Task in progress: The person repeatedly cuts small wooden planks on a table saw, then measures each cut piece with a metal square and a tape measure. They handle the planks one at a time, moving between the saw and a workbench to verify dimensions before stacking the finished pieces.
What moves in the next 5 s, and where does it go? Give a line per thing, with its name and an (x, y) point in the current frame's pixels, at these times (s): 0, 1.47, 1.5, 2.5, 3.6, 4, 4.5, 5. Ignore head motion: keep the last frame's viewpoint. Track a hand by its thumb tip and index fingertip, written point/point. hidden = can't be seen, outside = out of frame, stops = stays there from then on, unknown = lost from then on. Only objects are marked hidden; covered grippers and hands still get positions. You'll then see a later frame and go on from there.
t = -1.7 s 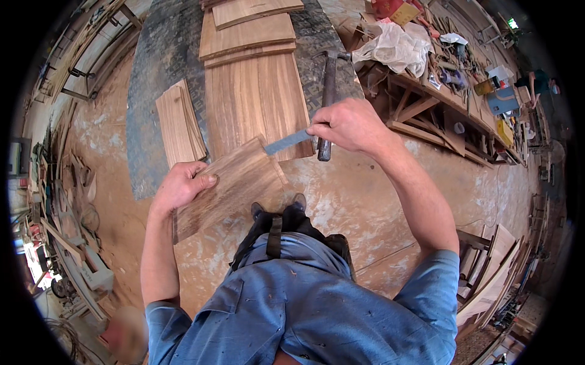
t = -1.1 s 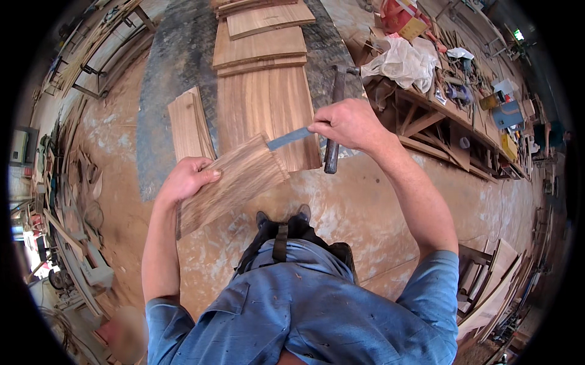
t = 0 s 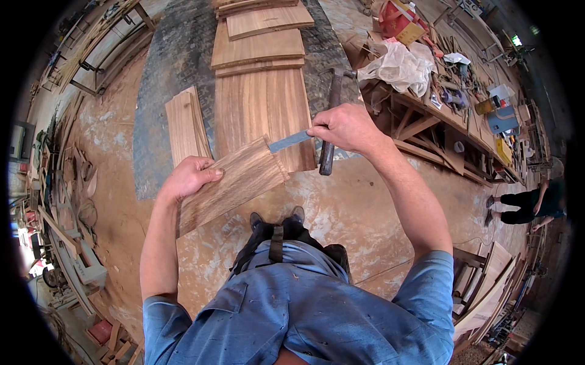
short dark wooden plank: (232, 184) (210, 189) (210, 190) (276, 341) outside outside outside (242, 333)
claw hammer: (332, 120) (341, 119) (345, 123) outside outside outside outside outside
steel ruler: (296, 139) (350, 135) stops
left hand: (220, 174)/(215, 177) (193, 197)/(190, 189) (194, 196)/(191, 188) (281, 347)/(278, 339) outside outside outside (237, 332)/(237, 324)
right hand: (313, 132)/(322, 128) (343, 152)/(339, 160) (341, 169)/(337, 175) outside outside outside outside outside

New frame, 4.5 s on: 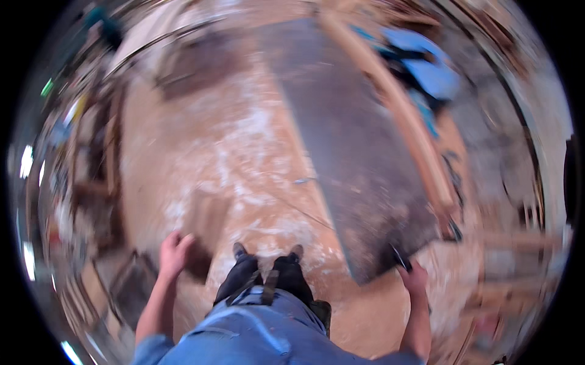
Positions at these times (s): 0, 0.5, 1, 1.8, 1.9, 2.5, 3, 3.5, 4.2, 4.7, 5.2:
short dark wooden plank: (204, 233) (157, 270) (138, 315) (117, 297) (113, 281) (113, 254) (122, 224) (147, 203) (133, 193) (106, 181) (105, 181)
claw hammer: (407, 266) (252, 198) (93, 238) (82, 253) stops
left hand: (190, 237)/(185, 245) (153, 276)/(157, 277) (136, 320)/(141, 323) (118, 307)/(122, 309) (115, 295)/(118, 295) (109, 260)/(113, 257) (45, 221)/(38, 219) (47, 195)/(42, 189) (94, 194)/(92, 178) (61, 186)/(54, 173) (112, 202)/(101, 187)
right hand: (397, 268)/(406, 266) (273, 228)/(277, 224) (109, 244)/(113, 241) (101, 259)/(102, 253) (112, 265)/(114, 257) (114, 254)/(118, 254) (126, 225)/(129, 224) (152, 204)/(155, 205) (136, 192)/(140, 189) (108, 181)/(114, 187) (88, 148)/(96, 136)

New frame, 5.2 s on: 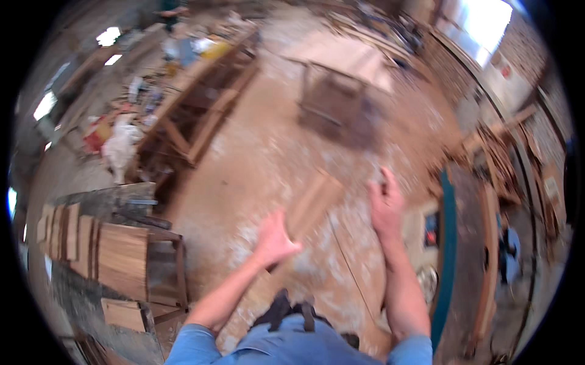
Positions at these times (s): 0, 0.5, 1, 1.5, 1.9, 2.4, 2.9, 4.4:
short dark wooden plank: (304, 212) (332, 251) (347, 235) (273, 170) (277, 103) (323, 73) (331, 57) (307, 83)
bundle of long pale boards: hidden hidden hidden outside outside outside (296, 6) (308, 45)
left hand: (303, 243)/(284, 207) (326, 278)/(312, 244) (339, 265)/(323, 231) (280, 188)/(256, 170) (285, 116)/(262, 105) (287, 66)/(273, 62) (276, 40)/(286, 44) (214, 192)/(217, 199)
right hand: (362, 186)/(370, 179) (356, 272)/(354, 268) (360, 253)/(358, 244) (338, 171)/(338, 171) (292, 113)/(290, 112) (325, 72)/(322, 76) (337, 52)/(332, 57) (315, 79)/(308, 84)

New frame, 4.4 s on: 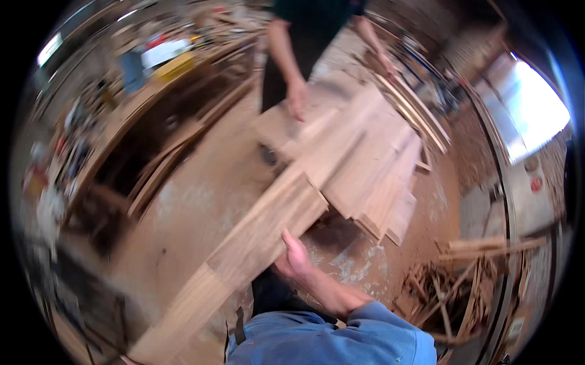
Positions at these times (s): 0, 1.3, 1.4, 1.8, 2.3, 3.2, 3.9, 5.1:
short dark wooden plank: (268, 230) hidden hidden hidden outside outside outside outside
left hand: (121, 353)/(126, 346) outside outside unknown

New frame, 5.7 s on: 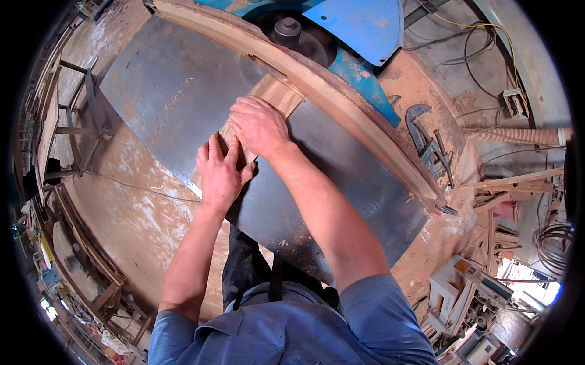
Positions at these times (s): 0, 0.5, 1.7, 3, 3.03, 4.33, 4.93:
short dark wooden plank: (248, 132) (244, 125) (221, 111) (155, 327) (156, 330) outside outside
steel ruler: hidden hidden hidden hidden hidden (140, 351) outside
left hand: (250, 165)/(236, 136) (241, 160)/(229, 131) (221, 144)/(209, 115) (159, 337)/(152, 329) (161, 339)/(156, 332) outside outside
right hand: (234, 121)/(235, 117) (225, 116)/(228, 114) (204, 102)/(208, 101) (160, 327)/(158, 323) (160, 330)/(157, 325) (139, 331)/(141, 331) outside

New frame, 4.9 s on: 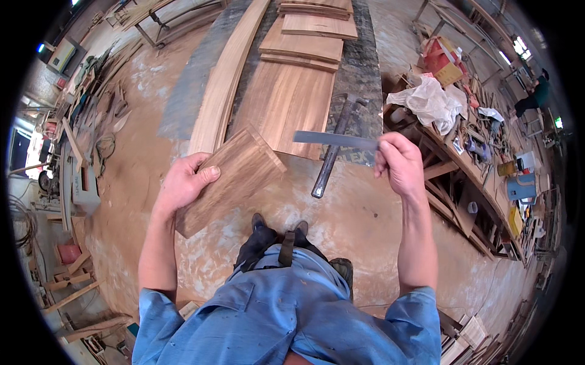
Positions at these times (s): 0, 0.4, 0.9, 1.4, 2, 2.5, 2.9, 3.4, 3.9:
short dark wooden plank: (231, 180) (217, 185) (206, 188) (209, 187) (212, 187) (213, 185) (215, 183) (219, 178) (222, 176)
steel ruler: (336, 140) (298, 150) (277, 146) (278, 146) (280, 145) (281, 144) (284, 143) (290, 140) (293, 139)
left hand: (219, 171)/(216, 165) (210, 176)/(208, 169) (199, 178)/(200, 172) (203, 177)/(203, 171) (206, 177)/(206, 171) (207, 175)/(207, 170) (209, 173)/(209, 168) (213, 168)/(212, 162) (215, 166)/(214, 161)
right hand: (382, 141)/(375, 144) (341, 138)/(337, 143) (317, 129)/(315, 134) (316, 128)/(315, 133) (318, 128)/(316, 132) (318, 128)/(317, 132) (320, 126)/(320, 132) (325, 126)/(326, 131) (327, 125)/(327, 132)

